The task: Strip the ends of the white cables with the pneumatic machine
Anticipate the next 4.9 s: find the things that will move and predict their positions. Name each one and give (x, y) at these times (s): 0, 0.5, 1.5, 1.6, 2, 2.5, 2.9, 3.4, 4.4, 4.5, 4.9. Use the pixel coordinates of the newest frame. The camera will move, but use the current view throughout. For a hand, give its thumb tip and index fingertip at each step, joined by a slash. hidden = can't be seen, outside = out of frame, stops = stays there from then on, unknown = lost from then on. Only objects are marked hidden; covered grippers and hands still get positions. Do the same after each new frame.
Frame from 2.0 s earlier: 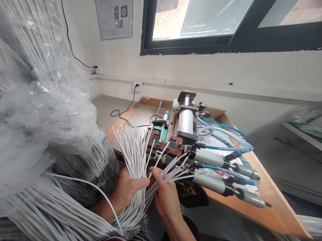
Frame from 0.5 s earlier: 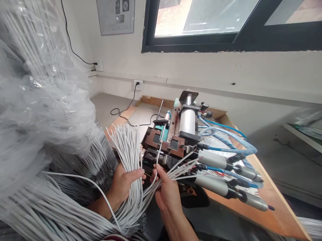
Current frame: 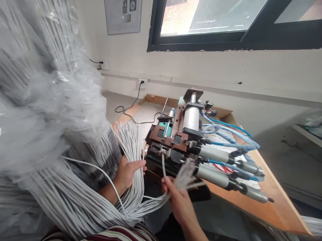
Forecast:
large bundle of white cables: (133, 151) (134, 158) (134, 164) (134, 159) (137, 146) (136, 146) (139, 157) (137, 157) (137, 156) (137, 157) (134, 156)
small bunch of white cables: hidden hidden (157, 176) (161, 170) (164, 157) (161, 155) (166, 159) (163, 166) (163, 166) (163, 166) (157, 169)
left hand: (146, 161)/(142, 158) (150, 170)/(146, 164) (147, 185)/(144, 180) (146, 179)/(145, 176) (148, 159)/(148, 156) (150, 161)/(148, 158) (152, 175)/(152, 175) (150, 169)/(147, 167) (149, 170)/(146, 167) (149, 170)/(146, 167) (147, 168)/(144, 166)
right hand: (166, 176)/(163, 182) (174, 210)/(175, 189) (152, 186)/(148, 186) (156, 177)/(152, 179) (163, 159)/(160, 161) (162, 156)/(158, 158) (165, 159)/(159, 157) (162, 163)/(156, 163) (162, 163)/(158, 163) (162, 163)/(158, 163) (157, 171)/(153, 174)

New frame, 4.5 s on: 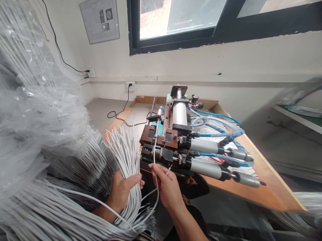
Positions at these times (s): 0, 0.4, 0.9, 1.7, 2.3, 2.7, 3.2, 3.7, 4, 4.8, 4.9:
large bundle of white cables: (128, 162) (125, 162) (128, 158) (128, 158) (131, 160) (129, 161) (129, 154) (129, 156) (129, 159) stops
small bunch of white cables: (155, 167) (150, 171) (147, 194) (145, 195) hidden hidden hidden hidden hidden hidden hidden
small bunch of white cables: hidden hidden hidden hidden hidden (146, 161) (155, 158) (153, 158) (157, 162) (159, 165) (162, 168)
left hand: (141, 174)/(139, 172) (139, 173)/(136, 171) (141, 169)/(141, 166) (142, 172)/(139, 170) (143, 174)/(141, 169) (143, 173)/(140, 169) (142, 165)/(139, 162) (144, 168)/(141, 164) (143, 170)/(141, 167) (145, 172)/(143, 168) (145, 172)/(141, 168)
right hand: (153, 164)/(150, 166) (150, 174)/(147, 177) (146, 200)/(142, 208) (145, 198)/(141, 205) (153, 174)/(151, 168) (145, 169)/(143, 174) (155, 157)/(154, 159) (152, 155)/(147, 158) (151, 162)/(147, 164) (146, 162)/(143, 163) (149, 163)/(147, 164)

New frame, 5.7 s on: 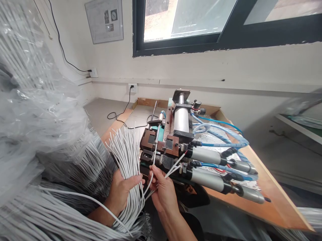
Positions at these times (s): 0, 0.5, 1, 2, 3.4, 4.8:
large bundle of white cables: (128, 163) (130, 165) (127, 165) (138, 165) (130, 158) (128, 166)
small bunch of white cables: (167, 175) (162, 178) (169, 188) hidden hidden hidden
small bunch of white cables: hidden hidden hidden hidden (154, 166) (157, 175)
left hand: (142, 176)/(139, 172) (144, 180)/(142, 175) (140, 177)/(136, 175) (145, 192)/(149, 180) (143, 171)/(140, 168) (142, 183)/(138, 180)
right hand: (153, 164)/(151, 167) (147, 171)/(143, 175) (151, 180)/(149, 180) (151, 182)/(148, 179) (155, 165)/(155, 170) (148, 169)/(142, 171)

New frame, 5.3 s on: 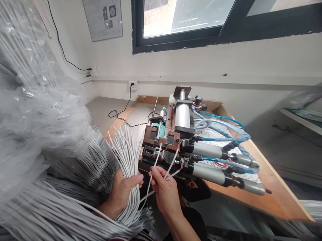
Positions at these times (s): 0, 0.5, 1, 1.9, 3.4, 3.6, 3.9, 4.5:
large bundle of white cables: (128, 163) (129, 162) (132, 163) (131, 156) (117, 163) (121, 169) (124, 168) (128, 148)
small bunch of white cables: (166, 176) (167, 172) (158, 172) (167, 168) (172, 223) (197, 220) hidden hidden
left hand: (143, 175)/(140, 175) (142, 174)/(140, 174) (145, 178)/(144, 175) (145, 168)/(143, 166) (132, 175)/(129, 174) (133, 184)/(131, 176) (139, 183)/(137, 176) (140, 157)/(138, 154)
right hand: (153, 167)/(151, 171) (153, 164)/(152, 168) (144, 169)/(141, 170) (156, 160)/(152, 164) (162, 216)/(161, 225) (194, 207)/(197, 202) (145, 193)/(142, 188) (155, 167)/(154, 169)

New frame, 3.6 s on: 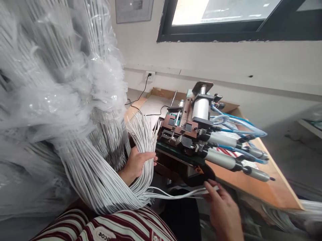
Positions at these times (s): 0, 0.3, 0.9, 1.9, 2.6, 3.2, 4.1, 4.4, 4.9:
large bundle of white cables: (144, 142) (147, 142) (153, 126) (153, 137) (151, 136) (151, 134) (153, 129) (155, 133) (152, 137)
small bunch of white cables: hidden hidden (176, 143) (179, 147) (179, 149) (180, 152) (186, 148) (185, 145) (187, 154)
left hand: (156, 154)/(152, 149) (161, 154)/(158, 149) (164, 134)/(161, 132) (166, 147)/(163, 144) (164, 144)/(159, 143) (165, 144)/(162, 144) (166, 137)/(162, 136) (169, 142)/(165, 139) (165, 145)/(160, 144)
right hand: (205, 181)/(207, 179) (166, 162)/(161, 159) (175, 145)/(173, 147) (173, 143)/(168, 145) (173, 144)/(167, 147) (169, 147)/(164, 148) (176, 139)/(172, 141) (175, 138)/(168, 140) (175, 146)/(169, 148)

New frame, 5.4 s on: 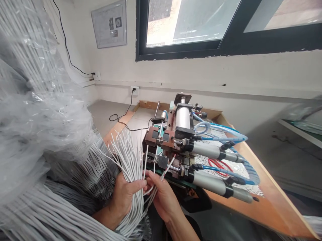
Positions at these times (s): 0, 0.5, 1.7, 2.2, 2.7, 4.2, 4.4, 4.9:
small bunch of white cables: (163, 176) (167, 179) (162, 176) (162, 192) (163, 195) (167, 183) (167, 183) (163, 175)
left hand: (146, 182)/(144, 175) (144, 176)/(140, 174) (145, 180)/(143, 175) (142, 177)/(140, 177) (143, 174)/(140, 172) (144, 175)/(141, 170) (143, 174)/(140, 171) (146, 182)/(144, 174)
right hand: (150, 171)/(145, 175) (156, 170)/(153, 170) (149, 171)/(145, 173) (141, 193)/(139, 193) (143, 195)/(141, 199) (152, 176)/(148, 181) (152, 176)/(149, 180) (149, 172)/(145, 175)

